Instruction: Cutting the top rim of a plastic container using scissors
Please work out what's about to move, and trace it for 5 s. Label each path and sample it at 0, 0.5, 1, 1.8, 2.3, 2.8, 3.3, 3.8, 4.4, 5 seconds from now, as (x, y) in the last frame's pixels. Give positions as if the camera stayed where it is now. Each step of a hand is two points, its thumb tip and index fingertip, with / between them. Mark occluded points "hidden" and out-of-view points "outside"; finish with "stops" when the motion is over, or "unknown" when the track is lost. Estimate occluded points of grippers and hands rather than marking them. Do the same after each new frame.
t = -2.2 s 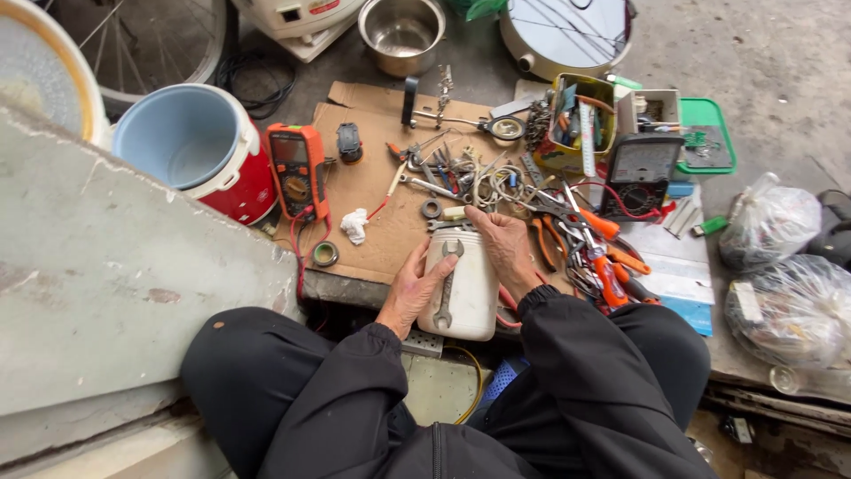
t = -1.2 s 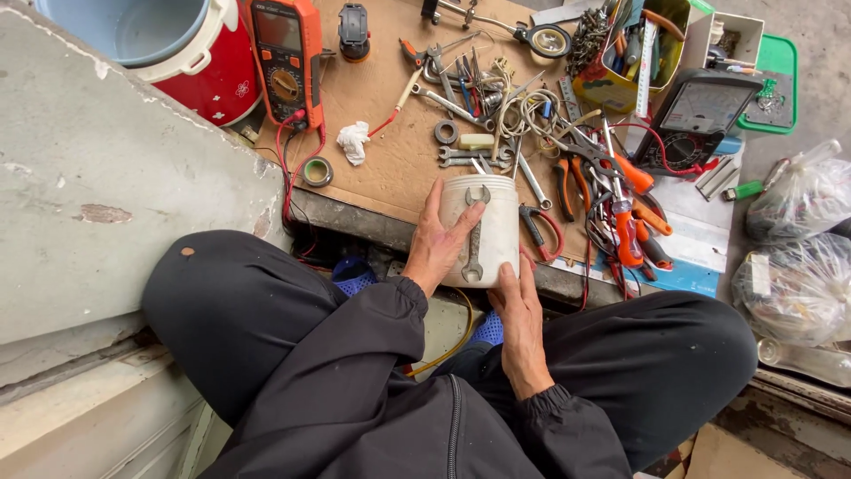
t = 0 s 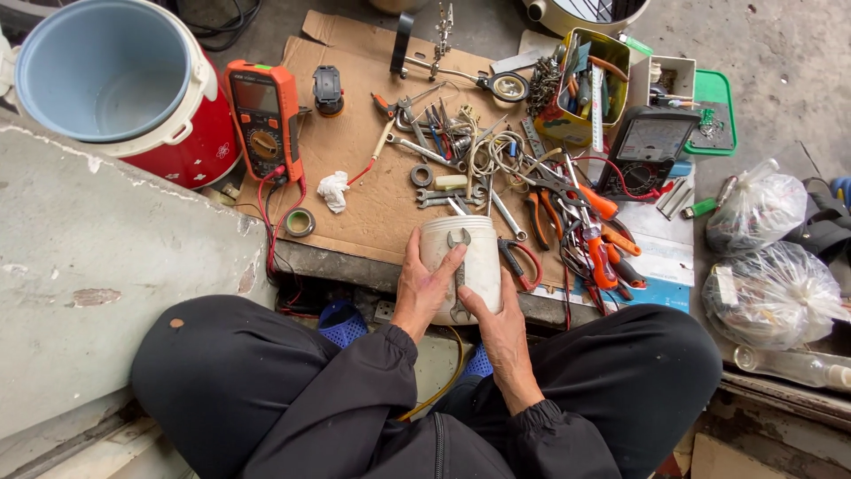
white plastic container: (460, 269) (461, 267) (459, 268) (457, 269) (450, 267) (414, 213) (456, 210) (458, 224) (445, 227) (445, 227)
steel open-end wrench: (459, 275) (458, 274) (459, 275) (460, 273) (495, 262) (454, 202) (412, 141) stops
left hand: (466, 242)/(418, 227) (467, 243)/(418, 228) (465, 242)/(418, 227) (466, 243)/(418, 229) (467, 236)/(418, 233) (444, 226)/(373, 164) (462, 236)/(410, 176) (419, 210)/(418, 199) (397, 203)/(410, 200) (396, 207)/(406, 202)
right hand: (449, 284)/(494, 263) (449, 281)/(495, 262) (446, 287)/(498, 256) (452, 290)/(495, 263) (496, 273)/(490, 282) (449, 186)/(447, 179) (485, 207)/(481, 210) (495, 230)/(496, 240) (495, 233)/(492, 240) (485, 232)/(487, 230)

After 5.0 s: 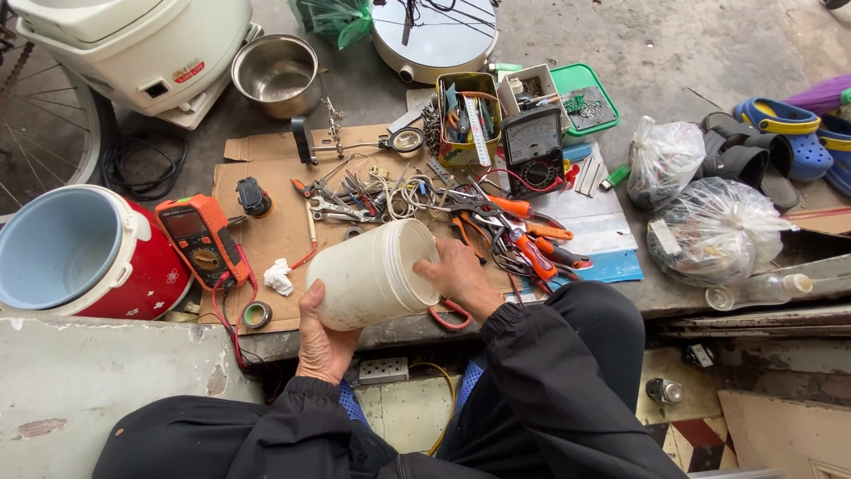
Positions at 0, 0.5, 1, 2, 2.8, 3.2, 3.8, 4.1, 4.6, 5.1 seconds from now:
white plastic container: (374, 277) (369, 276) (373, 277) (374, 280) (374, 277) (370, 275) (348, 254) (338, 251) (343, 255) (341, 260)
red-and-black handled scissors: (439, 309) (439, 309) (439, 309) (439, 309) (439, 309) (439, 309) (431, 288) (423, 307) (456, 318) (458, 315)
left hand: (315, 277)/(332, 268) (315, 270)/(333, 263) (324, 277)/(332, 266) (321, 274)/(337, 267) (315, 273)/(334, 267) (321, 269)/(336, 264) (273, 271)/(299, 254) (271, 277)/(300, 249) (280, 283)/(301, 250) (294, 288)/(298, 248)
right hand: (413, 267)/(418, 265) (417, 255)/(425, 260) (414, 261)/(421, 266) (413, 274)/(418, 276) (420, 267)/(426, 276) (434, 250)/(435, 272) (439, 306)/(458, 295) (444, 321)/(438, 330) (450, 336)/(470, 342) (456, 328)/(466, 341)

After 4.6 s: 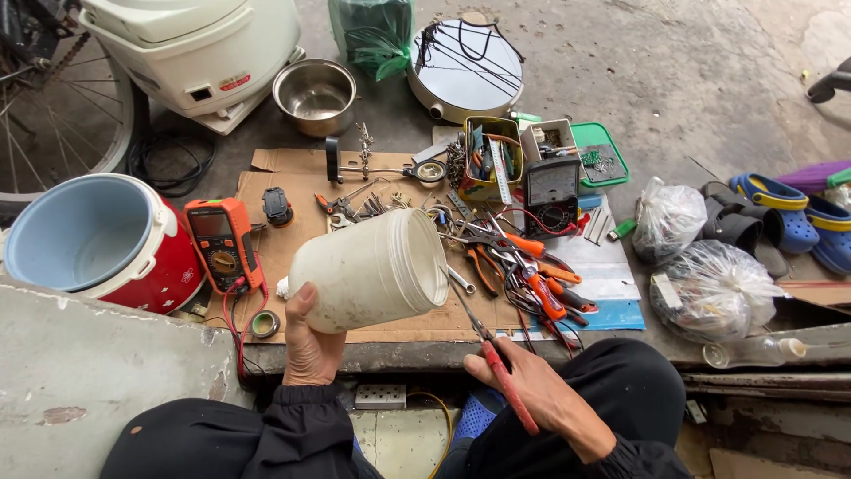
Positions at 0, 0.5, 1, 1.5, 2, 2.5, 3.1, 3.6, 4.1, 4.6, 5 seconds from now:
white plastic container: (368, 271) (368, 276) (392, 297) (392, 297) (405, 294) (411, 314) (418, 321) (417, 319) (415, 330) (424, 331) (426, 344)
red-and-black handled scissors: (485, 342) (486, 339) (486, 349) (486, 358) (492, 368) (490, 374) (492, 376) (490, 386) (494, 387) (499, 395) (504, 400)
left hand: (308, 292)/(325, 262) (325, 298)/(325, 260) (355, 310)/(347, 258) (355, 311)/(346, 258) (354, 283)/(372, 275) (373, 301)/(377, 275) (384, 312)/(382, 270) (382, 315)/(377, 266) (381, 326)/(374, 277) (389, 334)/(377, 281) (385, 339)/(381, 292)
right hand: (469, 361)/(484, 369) (474, 353)/(480, 368) (476, 368)/(490, 387) (471, 383)/(499, 405) (477, 398)/(502, 406) (471, 397)/(498, 410) (472, 395)/(497, 415) (473, 405)/(495, 429) (477, 401)/(493, 429) (491, 403)/(483, 435) (502, 414)/(490, 444)

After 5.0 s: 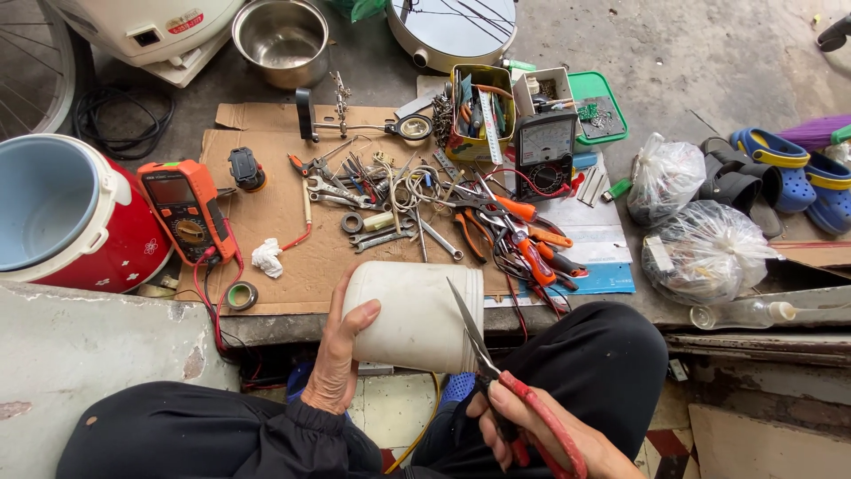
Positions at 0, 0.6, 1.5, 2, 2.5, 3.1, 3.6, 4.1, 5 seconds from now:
left hand: (369, 312)/(365, 260) (373, 296)/(386, 273) (375, 301)/(385, 289) (372, 299)/(368, 279) (373, 302)/(371, 282) (367, 305)/(371, 279) (364, 308)/(359, 273) (369, 321)/(355, 270) (361, 336)/(349, 271)
right hand: (492, 386)/(478, 416) (497, 412)/(513, 417) (493, 407)/(513, 432) (490, 393)/(505, 411) (476, 380)/(500, 406) (470, 394)/(493, 415) (469, 401)/(487, 420) (473, 393)/(491, 418) (477, 406)/(489, 429)

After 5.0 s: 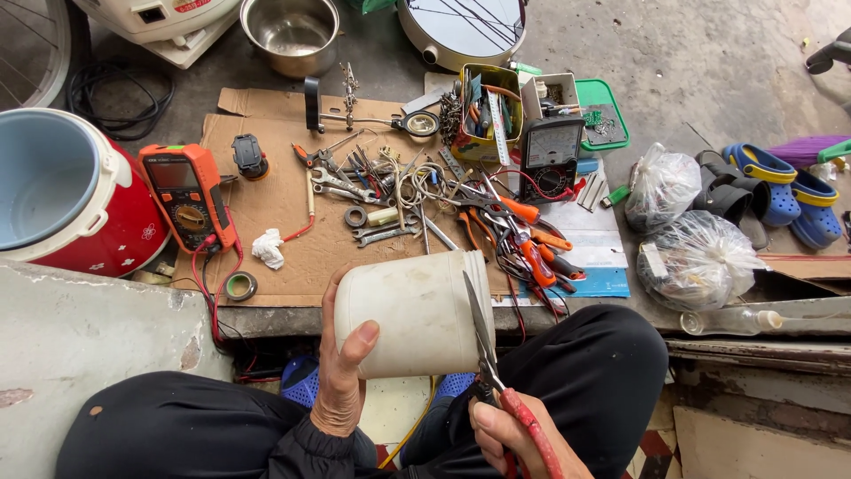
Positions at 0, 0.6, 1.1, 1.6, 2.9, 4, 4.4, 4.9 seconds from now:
red-and-black handled scissors: (495, 379) (514, 380) (506, 372) (507, 390) (499, 384) (503, 388) stops
left hand: (368, 334)/(352, 268) (349, 302)/(382, 285) (364, 316)/(383, 304) (361, 320)/(382, 291) (357, 326)/(366, 276) (372, 333)/(370, 275) (380, 344)/(369, 275) (353, 334)/(365, 278)
right hand: (478, 407)/(488, 431) (501, 429)/(515, 425) (494, 406)/(495, 405) (484, 428)/(501, 428) (482, 421)/(499, 430) (495, 414)/(492, 437) (499, 398)/(501, 437) (501, 437)/(518, 442)

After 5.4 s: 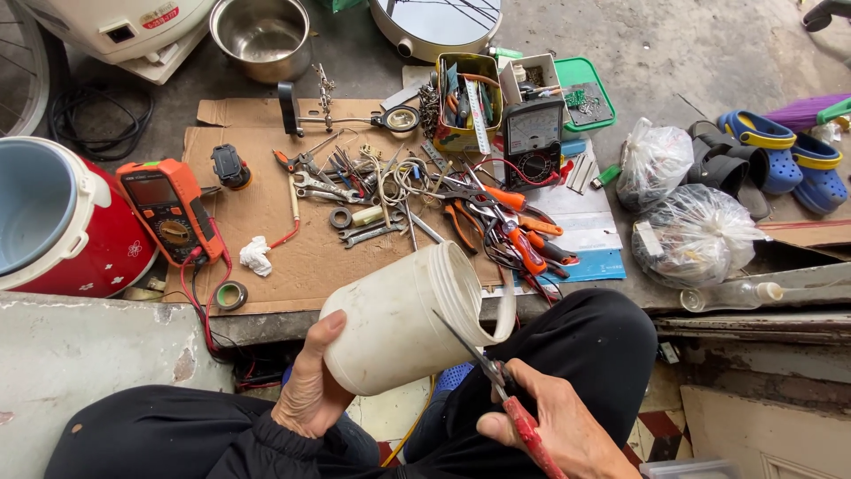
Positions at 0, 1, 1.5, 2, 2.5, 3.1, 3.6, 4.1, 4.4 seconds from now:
red-and-black handled scissors: (500, 381) (493, 383) (488, 378) (486, 370) (487, 374) (487, 368) (484, 367) (487, 374) (488, 378)
left hand: (335, 321)/(368, 303) (343, 324)/(372, 305) (346, 328)/(360, 282) (359, 338)/(351, 281) (355, 346)/(342, 276) (362, 353)/(344, 278) (357, 346)/(342, 276) (356, 353)/(342, 277) (352, 355)/(335, 273)
right hand: (481, 424)/(505, 411) (480, 421)/(499, 432) (476, 407)/(489, 426) (479, 390)/(471, 408) (474, 395)/(484, 421) (475, 384)/(498, 424) (479, 389)/(470, 400) (474, 397)/(495, 423) (477, 402)/(503, 433)

